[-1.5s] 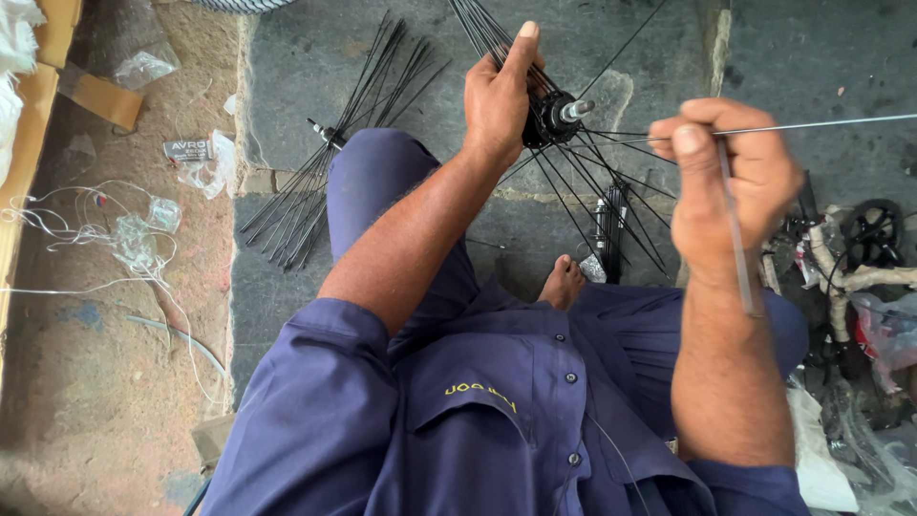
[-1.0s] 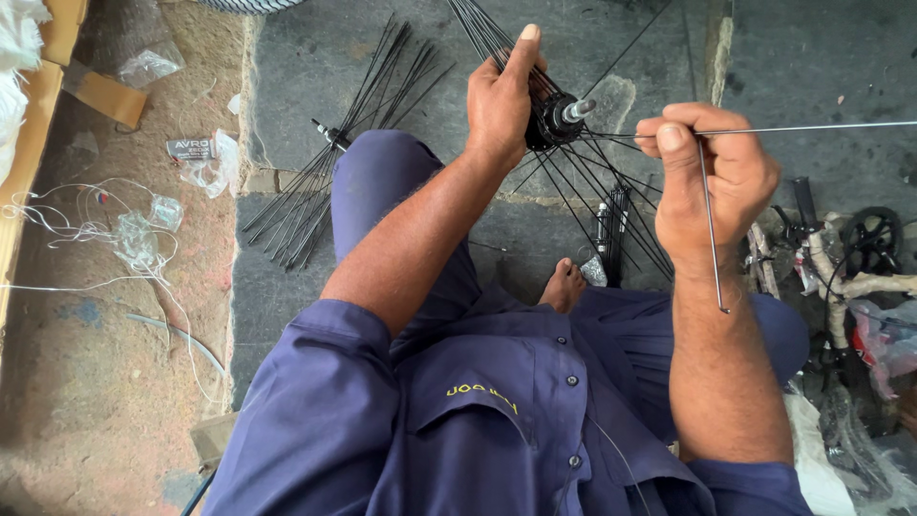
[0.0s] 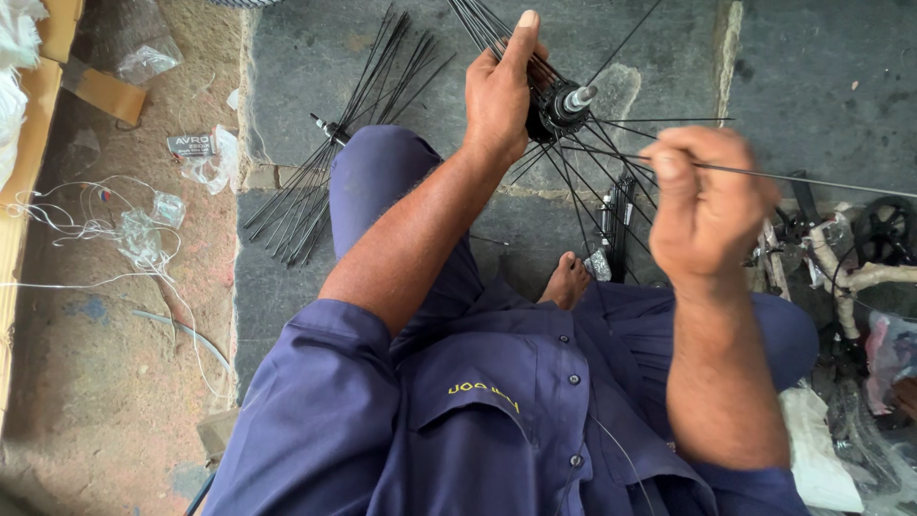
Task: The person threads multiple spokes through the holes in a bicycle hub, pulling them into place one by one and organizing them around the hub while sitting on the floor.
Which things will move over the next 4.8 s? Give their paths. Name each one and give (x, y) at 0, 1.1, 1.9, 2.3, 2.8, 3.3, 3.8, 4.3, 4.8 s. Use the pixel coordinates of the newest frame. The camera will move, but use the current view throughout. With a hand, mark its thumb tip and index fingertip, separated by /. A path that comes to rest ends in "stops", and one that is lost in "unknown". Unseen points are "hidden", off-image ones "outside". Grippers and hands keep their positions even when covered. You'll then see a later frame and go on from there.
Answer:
black rear hub with spokes: (556, 110) (539, 117) (533, 92) (540, 100) (548, 101) (551, 100) (547, 99) (551, 117) (554, 123)
single black spoke: (659, 120) hidden (639, 76) (663, 95) (662, 107) (668, 106) (661, 104) hidden hidden
single black spoke: (745, 172) hidden (632, 93) (653, 113) hidden hidden hidden hidden hidden
single black spoke: hidden hidden hidden (794, 99) (742, 125) (663, 119) (637, 157) hidden hidden
left hand: (528, 23)/(537, 59) (490, 64)/(494, 79) (490, 11)/(506, 54) (502, 14)/(521, 48) (515, 13)/(531, 50) (517, 12)/(534, 48) (515, 12)/(531, 48) (562, 46)/(570, 58) (575, 55)/(586, 57)
right hand: (672, 146)/(674, 137) (786, 162)/(783, 159) (635, 232)/(644, 231) (840, 108)/(833, 106) (637, 118)/(654, 113) (598, 124)/(615, 102) (644, 135)/(661, 107) (644, 134)/(632, 107) (576, 165)/(580, 147)

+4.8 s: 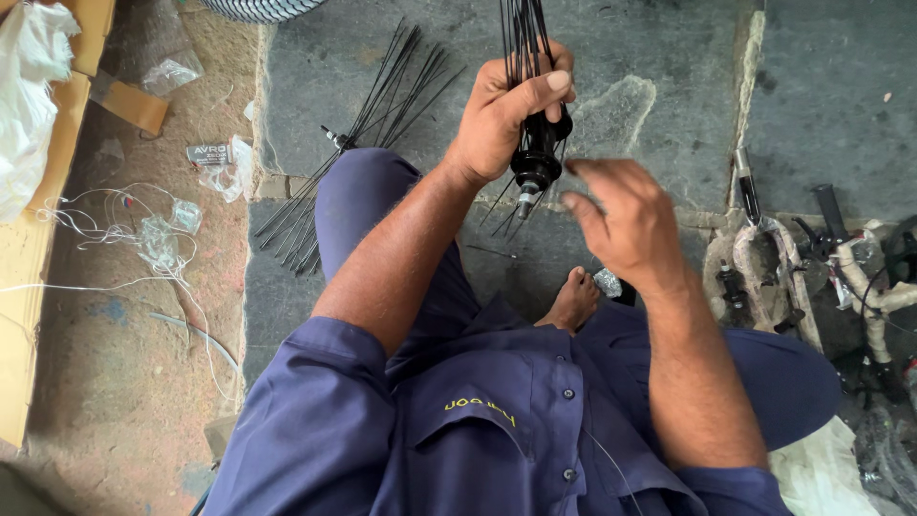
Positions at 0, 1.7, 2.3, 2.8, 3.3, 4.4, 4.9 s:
black rear hub with spokes: (539, 146) (447, 18) (323, 83) (463, 60) stops
left hand: (560, 76)/(574, 76) (405, 0)/outside (259, 211)/(285, 221) (292, 212)/(320, 214) (360, 157)/(374, 168) (591, 133)/(588, 125) (602, 120)/(591, 127)
right hand: (564, 190)/(569, 170) (455, 170)/(447, 156) (431, 82)/(417, 85) (452, 90)/(436, 60) (653, 183)/(659, 178) (811, 373)/(837, 367) (649, 367)/(648, 365)

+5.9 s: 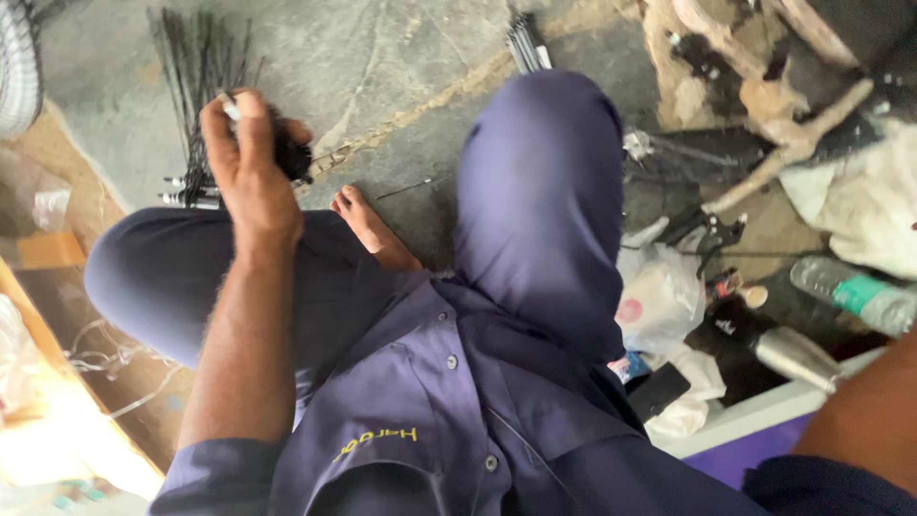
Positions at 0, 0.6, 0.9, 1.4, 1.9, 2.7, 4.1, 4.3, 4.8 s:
black hub with perforated flanges: (272, 140) (257, 143) (266, 140) (281, 134) (278, 132) (271, 126) (254, 136) (250, 131) (244, 132)
handful of black spokes: hidden (502, 88) (502, 88) (502, 88) (502, 88) (548, 86) (824, 39) (876, 108) (731, 191)
small white paper label: (543, 57) (543, 57) (543, 57) (545, 86) (506, 59) hidden hidden hidden hidden
left hand: (248, 104)/(255, 104) (257, 118)/(256, 107) (273, 115)/(277, 103) (286, 112)/(288, 103) (287, 110)/(285, 99) (274, 99)/(274, 89) (249, 112)/(252, 92) (242, 104)/(242, 85) (238, 105)/(239, 82)
right hand: (838, 156)/(835, 148) (603, 87)/(614, 77) (529, 107)/(544, 101) (538, 85)/(546, 81) (528, 56)/(530, 51) (557, 97)/(567, 81) outside outside outside/(900, 62)

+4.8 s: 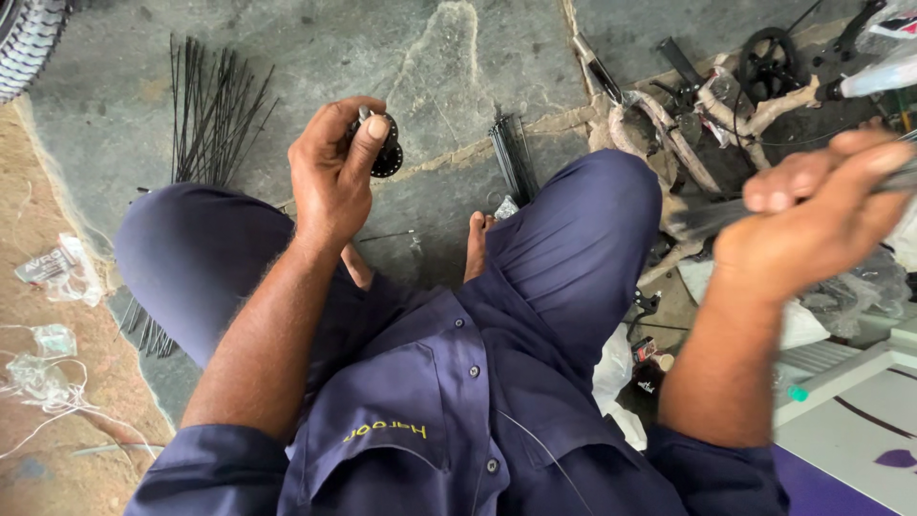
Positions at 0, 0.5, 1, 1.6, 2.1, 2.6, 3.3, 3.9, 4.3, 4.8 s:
black hub with perforated flanges: (374, 143) (376, 144) (426, 172) (472, 178) (359, 122) (372, 120) (381, 117) (383, 116) (374, 103) (369, 97)
handful of black spokes: (817, 193) (801, 180) (649, 104) (494, 142) (538, 138) (564, 112) (555, 49) (372, 78) (450, 126) (444, 132)
left hand: (386, 119)/(379, 105) (388, 120)/(383, 105) (464, 148)/(459, 137) (538, 152)/(514, 130) (372, 85)/(368, 58) (396, 108)/(396, 83) (400, 108)/(400, 82) (395, 107)/(394, 73) (381, 91)/(384, 63) (376, 85)/(381, 60)
right hand: (907, 164)/(849, 160) (780, 183)/(754, 176) (647, 132)/(617, 131) (496, 186)/(502, 193) (516, 131)/(512, 126) (546, 110)/(535, 103) (553, 42)/(535, 51) (396, 79)/(406, 76) (456, 127)/(450, 137) (435, 141)/(432, 151)

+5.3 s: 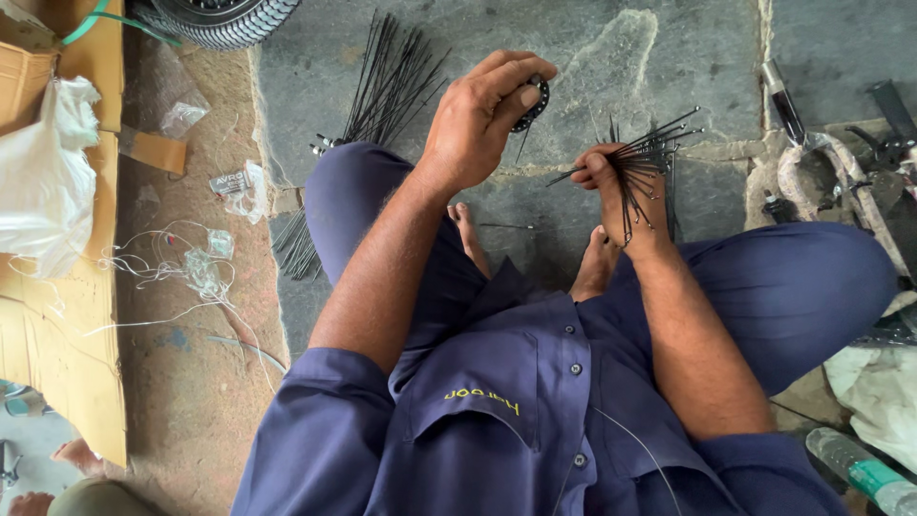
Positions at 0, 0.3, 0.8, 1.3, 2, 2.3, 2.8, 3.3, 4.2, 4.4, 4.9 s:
black hub with perforated flanges: (526, 102) (526, 99) (534, 100) (539, 104) (540, 107) (546, 109) (539, 102) (547, 105) stops
handful of black spokes: (626, 155) (635, 151) (696, 123) (662, 103) (699, 92) (688, 86) (695, 89) (678, 73) (699, 76) (685, 75) (713, 72)
left hand: (536, 91)/(552, 71) (534, 88)/(547, 69) (540, 90)/(556, 70) (548, 92)/(562, 71) (548, 98)/(564, 77) (555, 99)/(570, 78) (545, 89)/(564, 71) stops
right hand: (594, 155)/(582, 160) (610, 144)/(600, 146) (654, 108)/(636, 116) (619, 92)/(601, 96) (654, 81)/(631, 87) (641, 76)/(621, 80) (659, 82)/(636, 94) (636, 63)/(614, 71) (656, 63)/(631, 75) (644, 69)/(623, 72) (675, 66)/(640, 75)

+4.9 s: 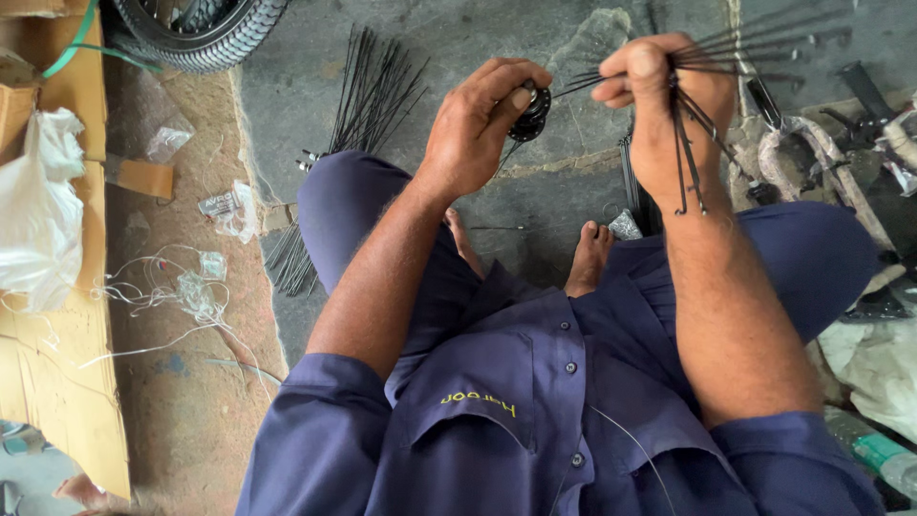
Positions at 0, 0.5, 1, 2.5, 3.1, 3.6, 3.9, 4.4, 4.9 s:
black hub with perforated flanges: (527, 110) (530, 113) (521, 108) (522, 109) (530, 110) (525, 112) (519, 103) (511, 106) (509, 104)
handful of black spokes: (683, 62) (649, 62) (682, 69) (692, 47) (638, 44) (683, 74) (717, 90) (690, 92) (650, 77)
left hand: (527, 90)/(545, 75) (528, 94)/(548, 81) (513, 89)/(535, 78) (510, 89)/(533, 78) (515, 94)/(539, 82) (525, 99)/(542, 85) (534, 95)/(534, 74) (536, 93)/(521, 83) (537, 93)/(522, 83)
right hand: (645, 59)/(614, 70) (606, 51)/(587, 68) (643, 63)/(620, 80) (655, 43)/(620, 54) (606, 45)/(584, 54) (654, 69)/(628, 71) (689, 90)/(668, 91) (664, 87)/(639, 93) (619, 76)/(598, 83)

